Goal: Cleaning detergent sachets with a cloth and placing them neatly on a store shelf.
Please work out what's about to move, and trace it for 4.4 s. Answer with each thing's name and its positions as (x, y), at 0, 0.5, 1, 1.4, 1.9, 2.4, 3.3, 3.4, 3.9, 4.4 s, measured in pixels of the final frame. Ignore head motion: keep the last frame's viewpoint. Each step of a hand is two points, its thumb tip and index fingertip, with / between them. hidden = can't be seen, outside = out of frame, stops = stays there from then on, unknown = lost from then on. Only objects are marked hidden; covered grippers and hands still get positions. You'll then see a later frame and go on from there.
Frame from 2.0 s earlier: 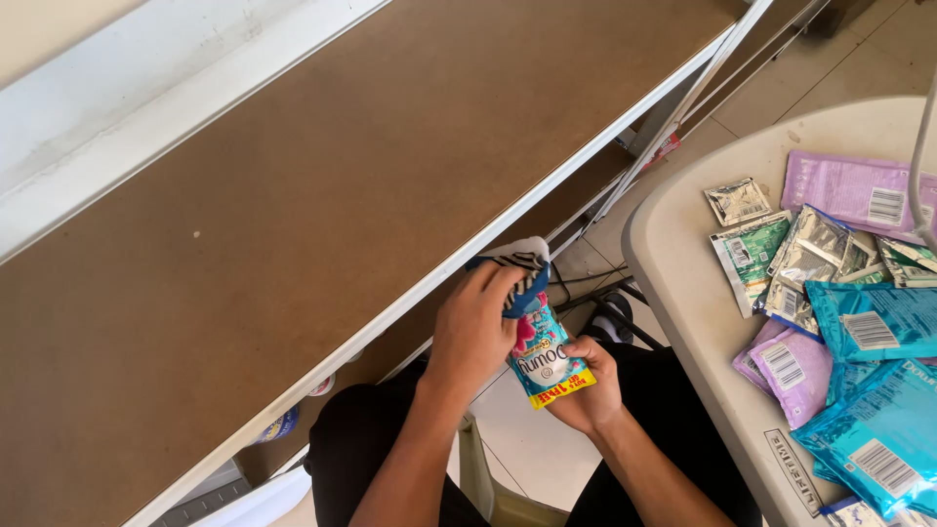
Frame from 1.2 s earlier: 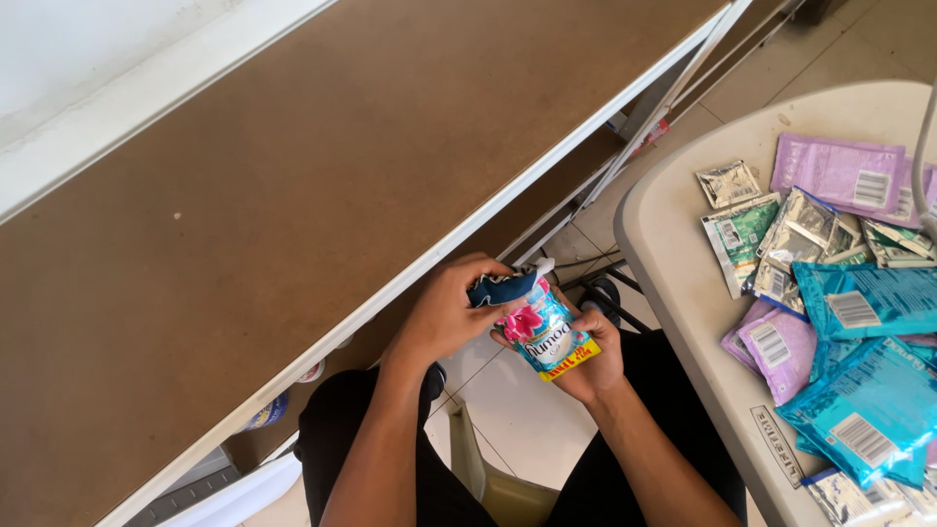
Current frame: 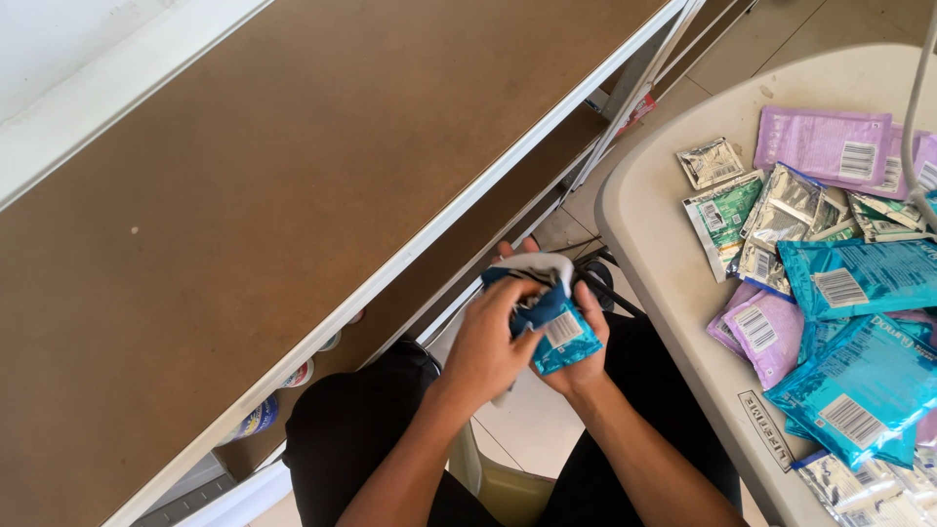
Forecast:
blue and white striped cloth: (531, 290) (505, 282) (509, 283) (510, 279) (526, 289) (520, 291) (551, 319) (539, 301) (547, 316) (562, 324)
teal floral Downy sachet: (558, 326) (540, 333) (539, 337) (540, 336) (545, 343) (545, 341) (548, 346) (552, 344) (553, 335) (524, 295)
left hand: (544, 329)/(539, 295) (517, 291)/(511, 271) (520, 302)/(520, 281) (507, 311)/(517, 282) (522, 330)/(543, 300) (510, 326)/(530, 297) (542, 358)/(566, 329) (526, 345)/(547, 316) (544, 356)/(564, 323) (552, 365)/(578, 338)
right hand: (584, 280)/(529, 243) (558, 295)/(526, 297) (552, 300)/(521, 293) (558, 298)/(530, 308) (569, 287)/(518, 282) (581, 290)/(522, 285) (586, 282)/(519, 254) (589, 283)/(520, 249) (610, 279)/(525, 249) (618, 281)/(526, 248)

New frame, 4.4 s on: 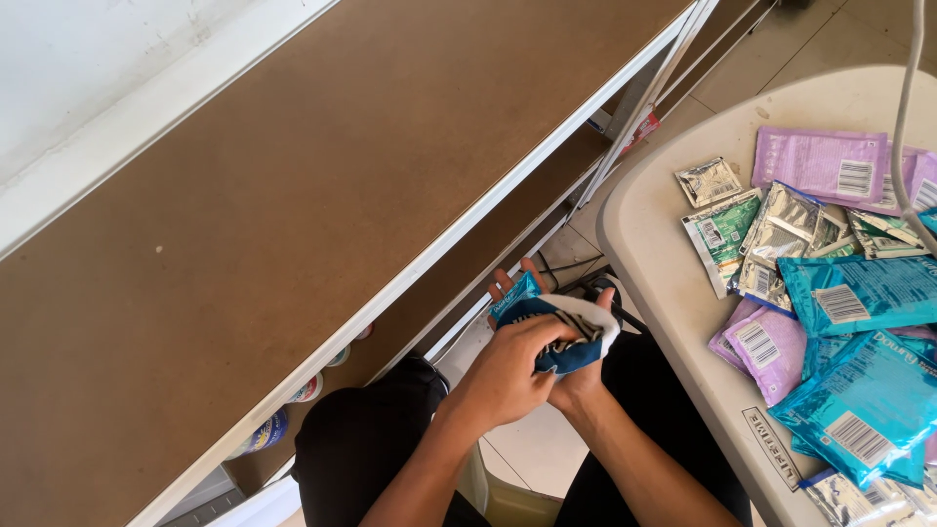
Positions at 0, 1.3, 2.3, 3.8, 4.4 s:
blue and white striped cloth: (562, 331) (558, 323) (517, 297) (523, 298) (532, 309)
teal floral Downy sachet: (524, 303) (536, 289) (549, 339) (571, 340) (579, 337)
left hand: (553, 372)/(578, 344) (553, 368)/(571, 333) (528, 336)/(526, 298) (551, 322)/(531, 270) (560, 335)/(541, 282)
right hand: (616, 288)/(526, 258) (628, 289)/(548, 249) (581, 301)/(532, 294) (579, 312)/(561, 319) (585, 311)/(571, 319)

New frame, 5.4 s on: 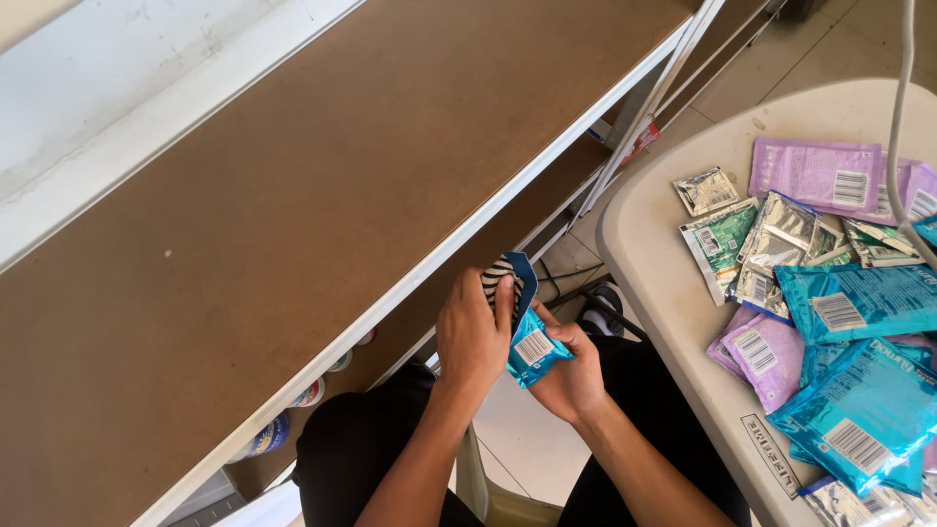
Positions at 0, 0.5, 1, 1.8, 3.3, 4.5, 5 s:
blue and white striped cloth: (505, 287) (486, 287) (487, 291) (487, 297) (495, 309) (506, 304) (510, 312)
teal floral Downy sachet: (531, 346) (522, 344) (518, 355) (528, 326) (548, 323) (546, 322) (540, 328)
left hand: (508, 283)/(491, 275) (484, 277)/(486, 279) (486, 271)/(484, 284) (496, 285)/(481, 284) (498, 280)/(499, 279) (504, 290)/(495, 283) (511, 279)/(513, 296)
right hand: (550, 335)/(514, 297) (548, 341)/(500, 302) (538, 344)/(501, 315) (535, 336)/(523, 292) (554, 289)/(553, 310) (537, 292)/(540, 319) (537, 292)/(537, 315)

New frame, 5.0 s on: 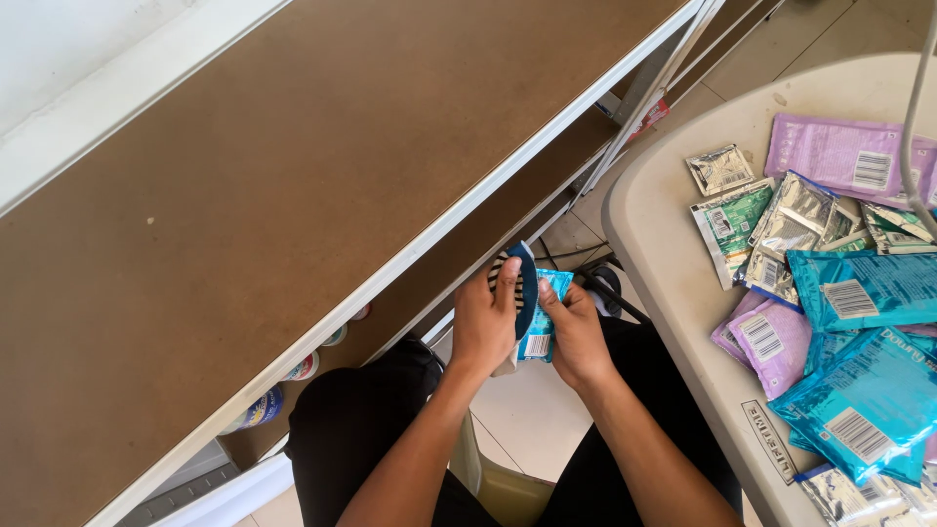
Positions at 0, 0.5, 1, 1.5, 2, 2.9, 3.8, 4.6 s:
blue and white striped cloth: (512, 296) (477, 284) (494, 286) (522, 312) (507, 302) (512, 307) (550, 324) (545, 326)
teal floral Downy sachet: (543, 313) (551, 329) (561, 345) (556, 364) (560, 357) (553, 366) (567, 276) (576, 276)
left hand: (515, 263)/(516, 280) (459, 258)/(485, 270) (484, 282)/(484, 256) (540, 301)/(529, 296) (501, 285)/(508, 282) (545, 305)/(519, 293) (598, 361)/(592, 299) (590, 365)/(585, 292)
right hand: (541, 277)/(540, 300) (556, 272)/(526, 277) (546, 306)/(528, 343) (550, 309)/(525, 356) (548, 312)/(474, 345) (548, 298)/(502, 328) (592, 276)/(545, 270) (614, 275)/(578, 231)

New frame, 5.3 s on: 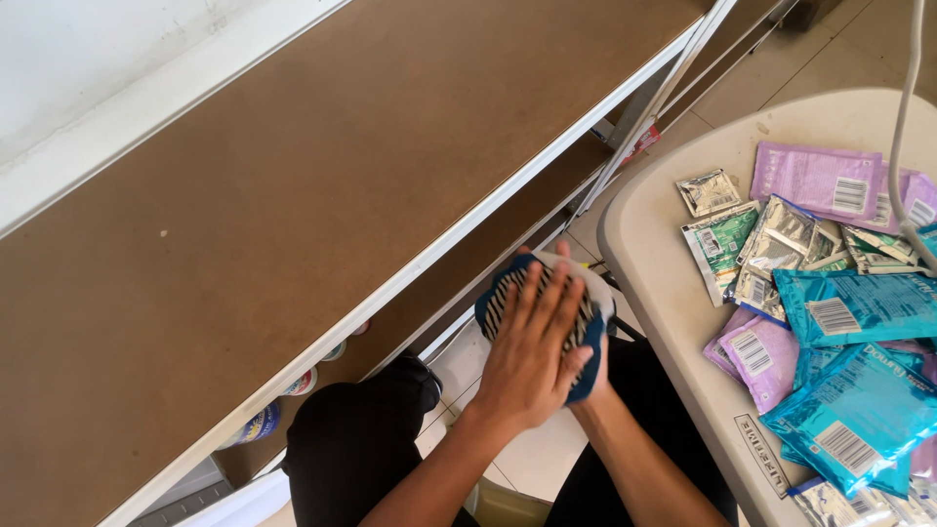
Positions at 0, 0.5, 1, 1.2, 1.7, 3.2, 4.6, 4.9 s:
blue and white striped cloth: (545, 319) (536, 314) (532, 309) (524, 307) (504, 298) (478, 305) (505, 309) (487, 301)
teal floral Downy sachet: (584, 269) (571, 313) (558, 352) (553, 367) (536, 357) (534, 318) (537, 317) (541, 312)
left hand: (590, 347)/(580, 280) (580, 321)/(558, 263) (576, 312)/(548, 255) (565, 299)/(546, 272) (535, 280)/(506, 292) (446, 275)/(469, 267) (500, 272)/(512, 289) (468, 270)/(483, 270)
right hand: (596, 298)/(548, 272) (597, 318)/(543, 303) (579, 300)/(521, 297) (576, 302)/(518, 303) (529, 351)/(522, 307) (550, 298)/(534, 299) (548, 298)/(526, 301) (560, 290)/(541, 297)

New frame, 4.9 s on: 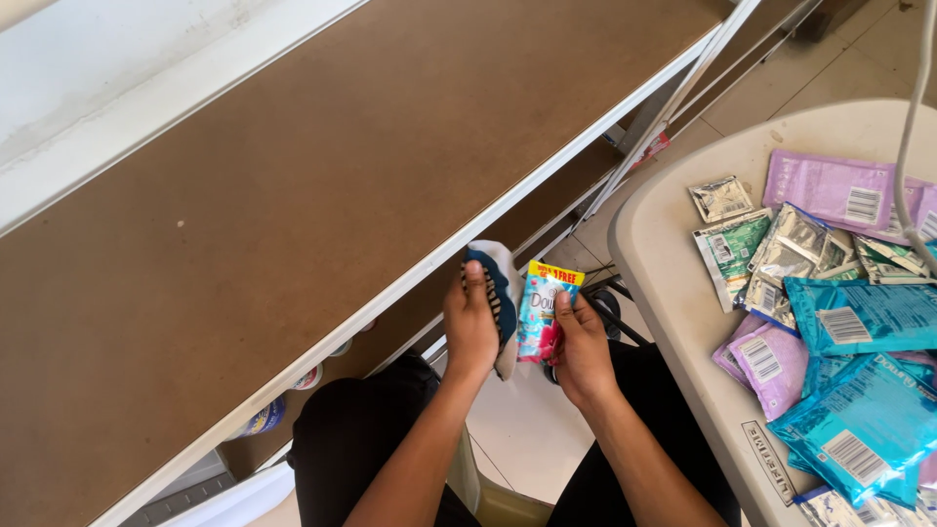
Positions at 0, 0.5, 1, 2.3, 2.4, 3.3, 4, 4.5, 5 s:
blue and white striped cloth: (495, 299) (524, 311) (483, 293) (518, 312) (506, 301) (551, 321) (544, 317) (552, 319) (556, 311)
teal floral Downy sachet: (548, 312) (547, 308) (550, 337) (538, 374) (538, 364) (601, 279) hidden hidden (593, 265)
left hand: (477, 267)/(491, 268) (523, 278)/(521, 282) (467, 287)/(472, 257) (541, 301)/(521, 300) (533, 288)/(505, 281) (596, 338)/(570, 276) (592, 338)/(572, 272) (597, 343)/(592, 283) (601, 335)/(599, 277)
right hand: (568, 290)/(548, 297) (549, 303)/(528, 295) (552, 310)/(521, 320) (547, 318)/(502, 353) (565, 305)/(499, 342) (619, 273)/(563, 255) (603, 271)/(554, 257) (615, 275)/(580, 254) (621, 269)/(596, 244)

